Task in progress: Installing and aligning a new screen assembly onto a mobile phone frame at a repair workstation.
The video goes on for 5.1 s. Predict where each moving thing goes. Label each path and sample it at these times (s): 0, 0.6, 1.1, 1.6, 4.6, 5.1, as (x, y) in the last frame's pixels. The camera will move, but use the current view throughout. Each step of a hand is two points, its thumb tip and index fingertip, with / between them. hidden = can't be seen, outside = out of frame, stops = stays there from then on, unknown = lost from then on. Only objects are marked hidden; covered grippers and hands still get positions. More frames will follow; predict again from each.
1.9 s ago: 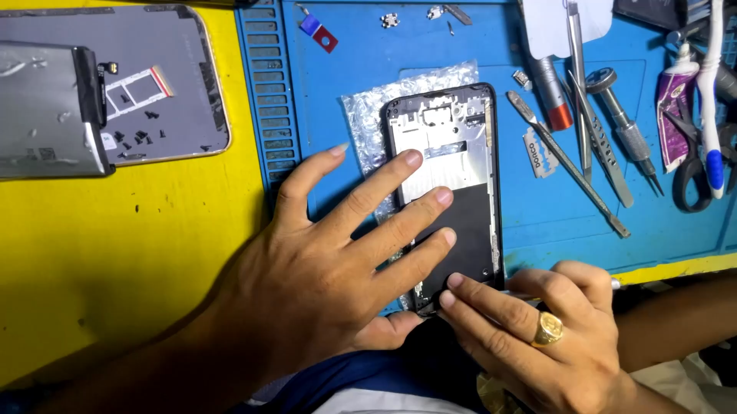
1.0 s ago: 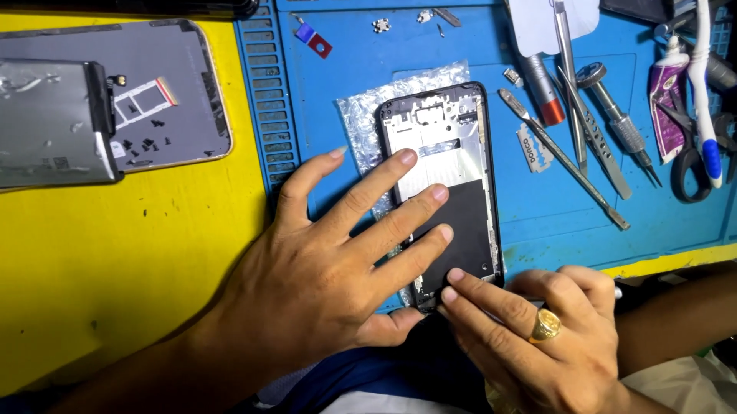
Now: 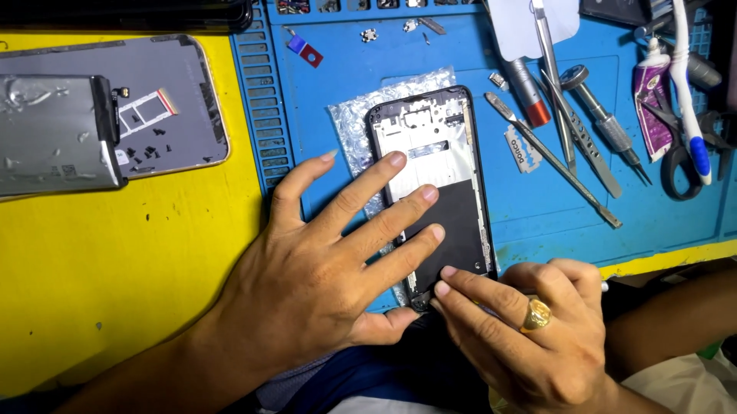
right hand: (446, 306)/(441, 287) (445, 303)/(441, 285) (445, 300)/(439, 286) (443, 296)/(440, 280) (696, 286)/(658, 286) outside

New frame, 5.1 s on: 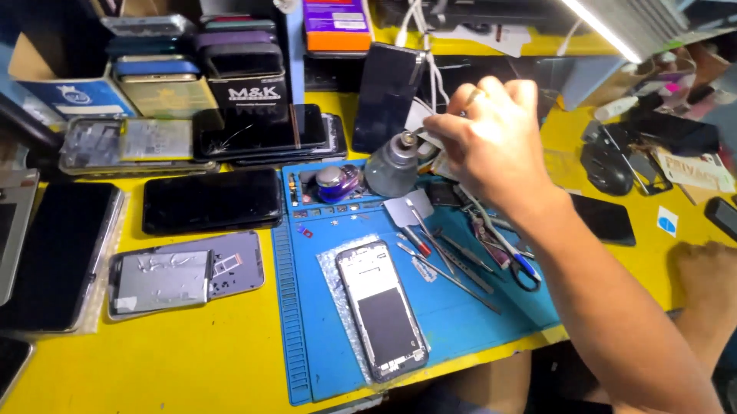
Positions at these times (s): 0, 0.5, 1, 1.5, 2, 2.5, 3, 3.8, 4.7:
silver craft knife: hidden hidden (418, 335) (415, 338) (415, 339) (413, 336) (413, 333) (413, 324) (413, 318)
right hand: (435, 127)/(425, 120) (442, 151)/(433, 154) (390, 353)/(387, 342) (387, 354)/(384, 339) (384, 352)/(382, 341) (383, 349)/(381, 339) (382, 346)/(381, 337) (379, 338)/(380, 330) (378, 332)/(378, 325)

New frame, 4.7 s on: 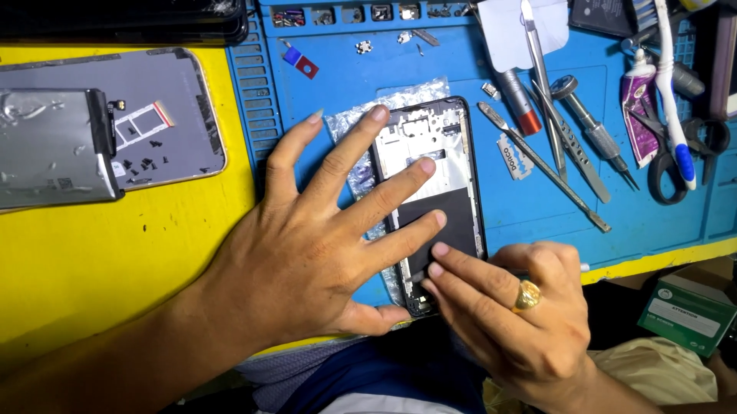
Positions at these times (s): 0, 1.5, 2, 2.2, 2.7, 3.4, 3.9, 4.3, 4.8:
left hand: (411, 325)/(435, 222) (407, 324)/(434, 218) (410, 322)/(431, 213) (409, 321)/(426, 194) stops
right hand: (432, 282)/(434, 270) (430, 291)/(432, 279) (427, 279)/(429, 269) (427, 275)/(429, 267) (424, 269)/(427, 260) stops

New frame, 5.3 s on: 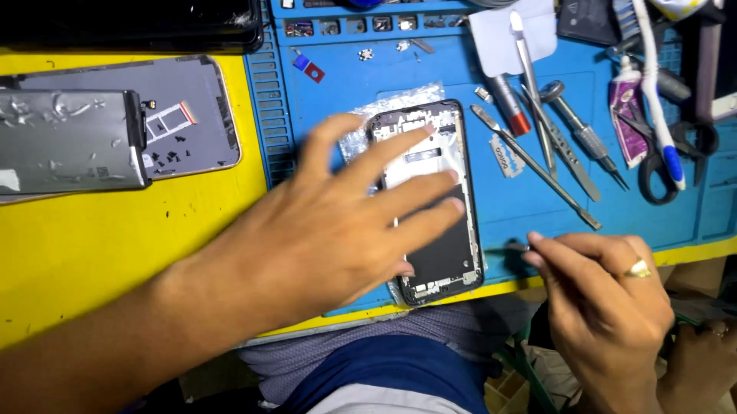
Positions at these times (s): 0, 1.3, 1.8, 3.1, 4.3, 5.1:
black phone frame: (427, 204) (321, 318) (320, 275) (323, 283) (323, 298) (325, 299)
silver craft knife: (558, 251) (453, 232) (409, 206) (402, 238) (407, 261) (408, 276)
left hand: (406, 256)/(454, 213) (321, 285)/(312, 200) (326, 279)/(331, 203) (330, 282)/(333, 205) stops
right hand: (529, 248)/(532, 237) (425, 238)/(415, 219) (368, 217)/(366, 201) (356, 245)/(356, 227) (359, 274)/(359, 247) (359, 282)/(359, 260)

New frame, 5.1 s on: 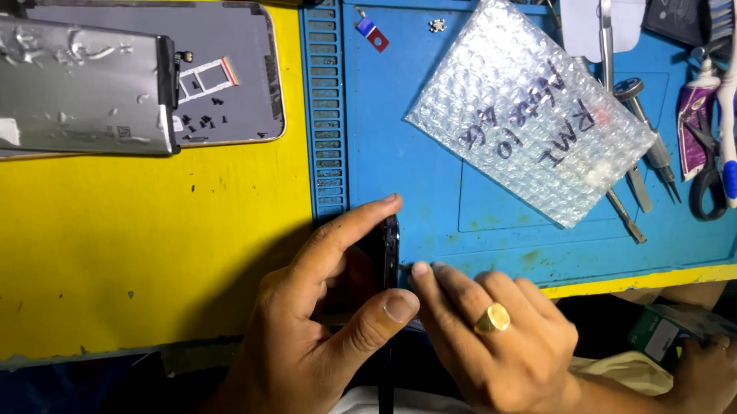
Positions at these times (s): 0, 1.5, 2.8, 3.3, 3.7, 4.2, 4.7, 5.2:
black phone frame: (388, 308) (393, 300) (392, 301) (391, 298) (394, 299) (361, 324) (405, 362) (414, 364)
silver craft knife: (478, 287) (494, 275) (499, 258) (502, 253) (498, 216) (501, 213) (518, 206) (518, 206)
left hand: (405, 298)/(397, 203) (412, 302)/(397, 205) (410, 304)/(397, 203) (408, 303)/(396, 203) (407, 304)/(393, 205) (367, 310)/(353, 246) (412, 361)/(389, 289) (420, 350)/(413, 299)
right hand: (418, 289)/(420, 264) (429, 284)/(428, 260) (424, 259)/(421, 241) (425, 246)/(424, 229) (424, 217)/(424, 201) (464, 211)/(450, 189) (460, 336)/(461, 324) (556, 261)/(545, 269)

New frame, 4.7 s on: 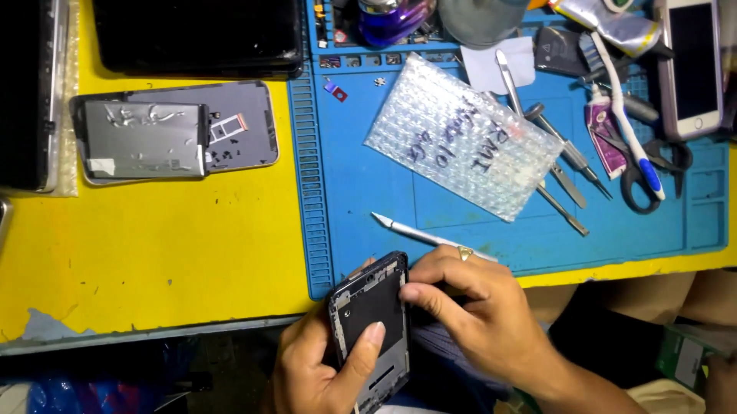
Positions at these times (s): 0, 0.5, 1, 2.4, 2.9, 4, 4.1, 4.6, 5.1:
black phone frame: (371, 336) (378, 336) (387, 351) (389, 352) (385, 362) (169, 406) (171, 401) (168, 402) (201, 386)
white and blue toothbrush: (622, 115) (622, 115) (622, 115) (617, 100) (497, 368) (463, 255) (446, 268) (415, 292) (415, 287)
left hand: (374, 331)/(359, 280) (379, 321)/(380, 288) (389, 335)/(389, 300) (357, 323)/(423, 327) (357, 311)/(413, 317) (54, 406)/(245, 352) (52, 400)/(240, 346) (52, 396)/(234, 343) (104, 374)/(274, 332)
right hand: (401, 299)/(405, 293) (470, 239)/(471, 250) (419, 289)/(418, 272) (628, 130)/(640, 96) (502, 382)/(473, 346) (473, 305)/(456, 255) (462, 343)/(423, 285) (432, 337)/(375, 299) (431, 333)/(391, 292)

